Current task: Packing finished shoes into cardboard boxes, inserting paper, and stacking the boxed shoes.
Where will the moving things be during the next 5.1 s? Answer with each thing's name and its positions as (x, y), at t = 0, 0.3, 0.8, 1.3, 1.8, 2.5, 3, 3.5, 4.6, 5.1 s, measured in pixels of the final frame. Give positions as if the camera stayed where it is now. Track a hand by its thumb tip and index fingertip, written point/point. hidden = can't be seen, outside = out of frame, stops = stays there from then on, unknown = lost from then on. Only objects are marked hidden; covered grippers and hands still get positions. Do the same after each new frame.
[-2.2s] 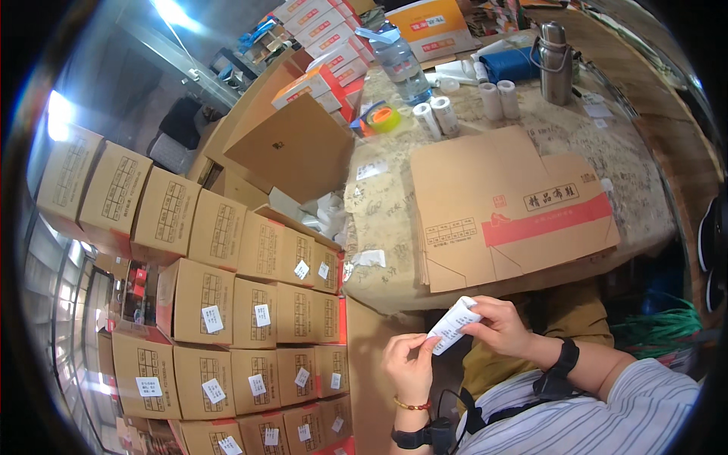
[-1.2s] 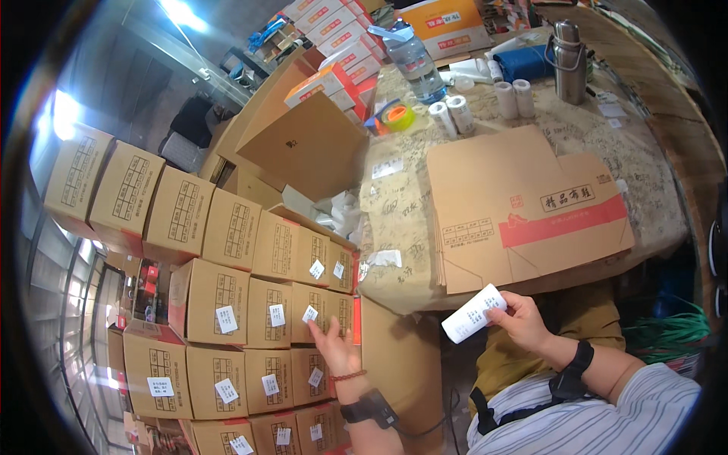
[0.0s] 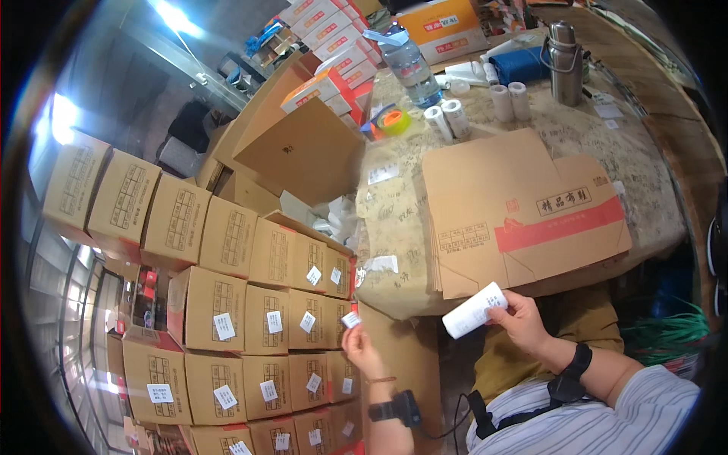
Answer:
white label roll: (474, 311) (470, 316) (479, 293) (494, 121) (478, 98) (482, 103) stops
white label roll: (456, 118) (456, 118) (456, 118) (456, 118) (456, 118) (519, 214) (511, 273) (517, 291) (508, 300) (512, 297)
left hand: (361, 331)/(360, 327) (357, 322)/(346, 317) (417, 272)/(404, 260) (421, 269)/(406, 255) (424, 271)/(416, 257) (412, 269)/(398, 257) (498, 290)/(475, 266) (516, 311)/(477, 282) (504, 317)/(479, 299) (473, 308)/(478, 289)
right hand: (489, 308)/(485, 303) (485, 316)/(479, 309) (495, 292)/(490, 287) (503, 125)/(504, 119) (472, 112)/(466, 102) (541, 196)/(539, 200) (524, 284)/(520, 262) (532, 301)/(524, 281) (525, 313)/(523, 288) (531, 308)/(525, 293)

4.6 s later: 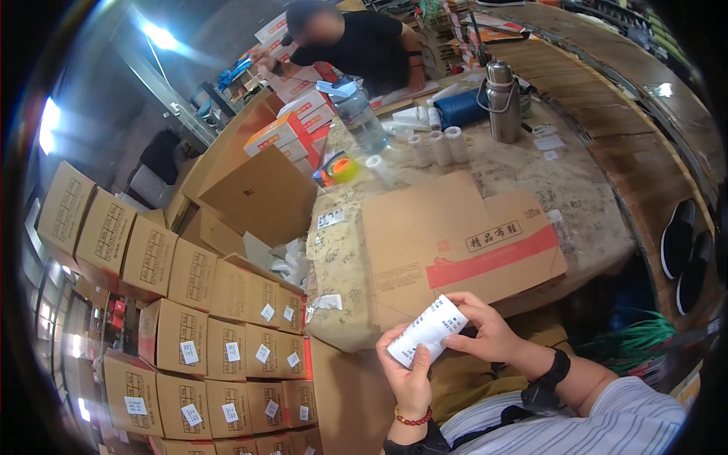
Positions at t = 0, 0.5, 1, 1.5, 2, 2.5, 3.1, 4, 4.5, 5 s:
white label roll: (428, 331) (432, 328) (427, 318) (417, 322) (416, 302) (427, 248) (429, 248) (429, 249) (404, 274) (413, 279)
left hand: (423, 346)/(402, 331) (396, 339)/(401, 323) (421, 350)/(407, 347) (413, 326)/(381, 308) (409, 318)/(397, 311) (261, 306)/(215, 300) (273, 321)/(226, 302) (228, 297)/(178, 295) (363, 292)/(351, 268) (391, 297)/(375, 269)
right hand: (445, 342)/(443, 320) (453, 337)/(447, 324) (448, 323)/(447, 312) (433, 339)/(436, 324) (424, 319)/(427, 308) (442, 251)/(442, 244) (443, 254)/(443, 246) (443, 253)/(444, 244) (423, 272)/(414, 265) (418, 294)/(411, 276)

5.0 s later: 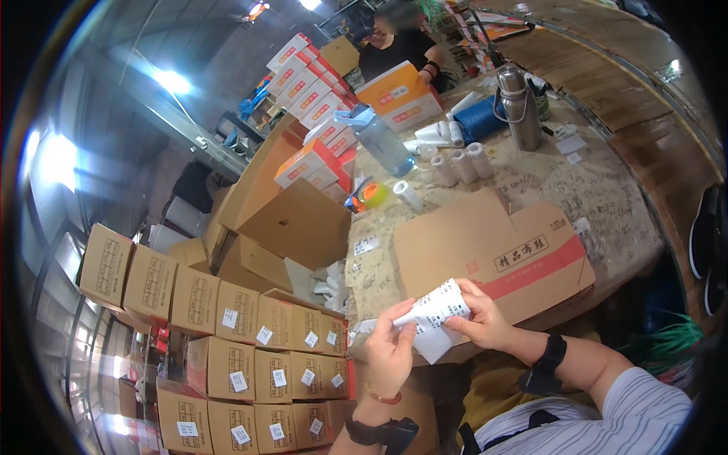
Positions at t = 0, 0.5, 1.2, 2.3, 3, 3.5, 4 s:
white label roll: (439, 309) (432, 307) (421, 310) (438, 316) (403, 320) (405, 316) (434, 322)
small white printed label: (405, 320) (385, 335) (193, 302) stops
small white printed label: hidden hidden hidden (198, 283) (151, 296) stops
small white printed label: hidden hidden hidden hidden hidden (386, 328) (127, 264)
left hand: (420, 327)/(403, 301) (381, 335)/(362, 339) (316, 313)/(297, 284) (191, 283)/(185, 282) (387, 315)/(378, 287) (396, 335)/(390, 337) (126, 268)/(125, 274)
right hand: (444, 323)/(437, 306) (443, 312)/(441, 300) (434, 311)/(436, 298) (443, 321)/(452, 305) (405, 352)/(415, 321) (408, 347)/(418, 321) (436, 327)/(448, 309)

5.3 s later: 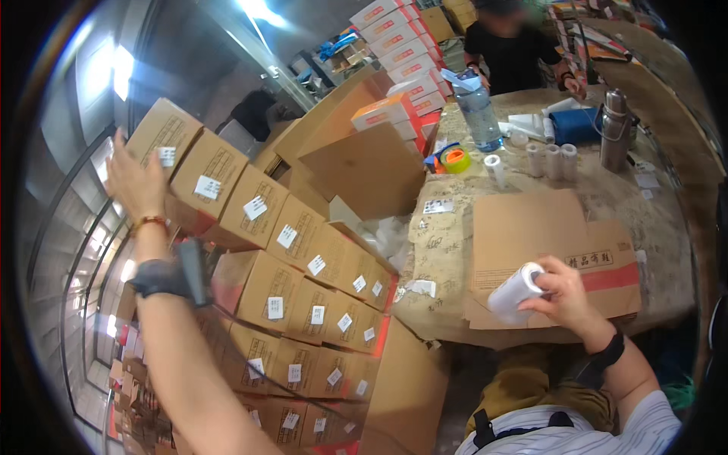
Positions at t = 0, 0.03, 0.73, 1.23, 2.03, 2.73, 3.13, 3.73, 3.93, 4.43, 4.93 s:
white label roll: (518, 292) (519, 288) (525, 268) (537, 255) (517, 177) (525, 179) (525, 179) (525, 176) (515, 170) stops
white label backing paper: hidden hidden (545, 282) (547, 279) (578, 272) (490, 208) hidden hidden hidden hidden hidden
left hand: (155, 147)/(132, 131) (159, 147)/(134, 131) (523, 287)/(524, 272) (540, 260)/(537, 255) (516, 179)/(515, 173) (486, 213)/(483, 214) (382, 223)/(390, 229) (477, 254)/(457, 233) (475, 253)/(461, 238) (457, 259)/(455, 247) (469, 303)/(459, 284)
right hand: (520, 307)/(532, 288) (524, 305)/(536, 286) (548, 276)/(550, 264) (553, 264)/(553, 262) (588, 259)/(589, 258) (598, 253)/(599, 250) (593, 259)/(595, 259) (524, 181)/(528, 174) (514, 172)/(518, 166) (604, 235)/(608, 214) (601, 318)/(626, 290)

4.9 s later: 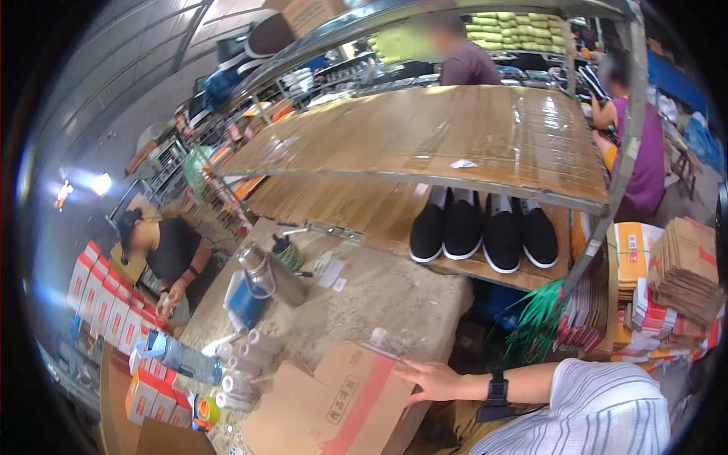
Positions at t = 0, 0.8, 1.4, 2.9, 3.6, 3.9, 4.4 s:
brown shoe box with red stripe: (330, 407) (340, 388) (354, 401) (307, 416) (326, 420) (334, 413) (345, 411)
black slip-on shoe with white sole: (462, 226) (462, 226) (462, 226) (462, 226) (462, 226) (462, 226) (463, 244)
left hand: outside outside outside (299, 435)/(251, 433) (301, 454)/(261, 440) (293, 451)/(268, 440) (312, 441)/(304, 440)
right hand: (405, 402)/(396, 366) (390, 361)/(383, 334) (416, 397)/(422, 382) (303, 390)/(294, 385) (324, 388)/(304, 356) (343, 356)/(337, 341) (435, 219)/(447, 212)

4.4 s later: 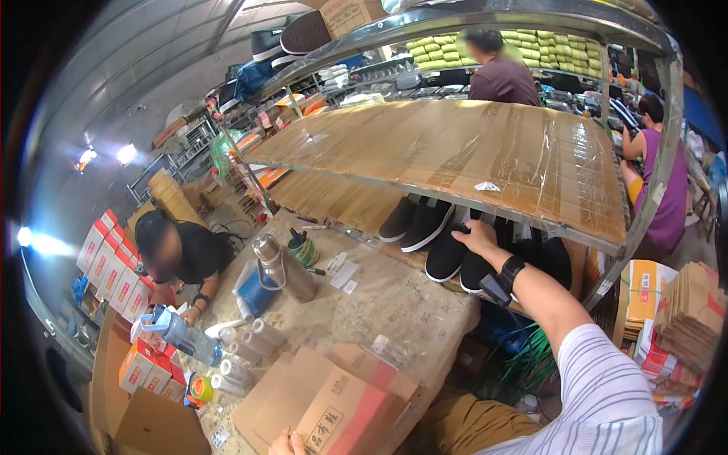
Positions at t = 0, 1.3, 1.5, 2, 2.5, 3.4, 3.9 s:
brown shoe box with red stripe: (336, 412) outside outside (281, 428) (289, 435) outside hidden
black slip-on shoe with white sole: (447, 251) (328, 422) (304, 432) (323, 421) hidden hidden hidden
black slip-on shoe with white sole: (478, 264) (280, 361) (279, 418) (291, 412) hidden hidden hidden
left hand: (298, 435)/(290, 433) (324, 442)/(319, 429) (304, 454)/(303, 450) (279, 452)/outside outside/(275, 441) outside unknown
right hand: (453, 235)/(466, 229) (304, 371)/(297, 367) (312, 405)/(295, 409) (324, 361)/(316, 347) (355, 394)/(300, 378) (354, 400)/(321, 379) outside

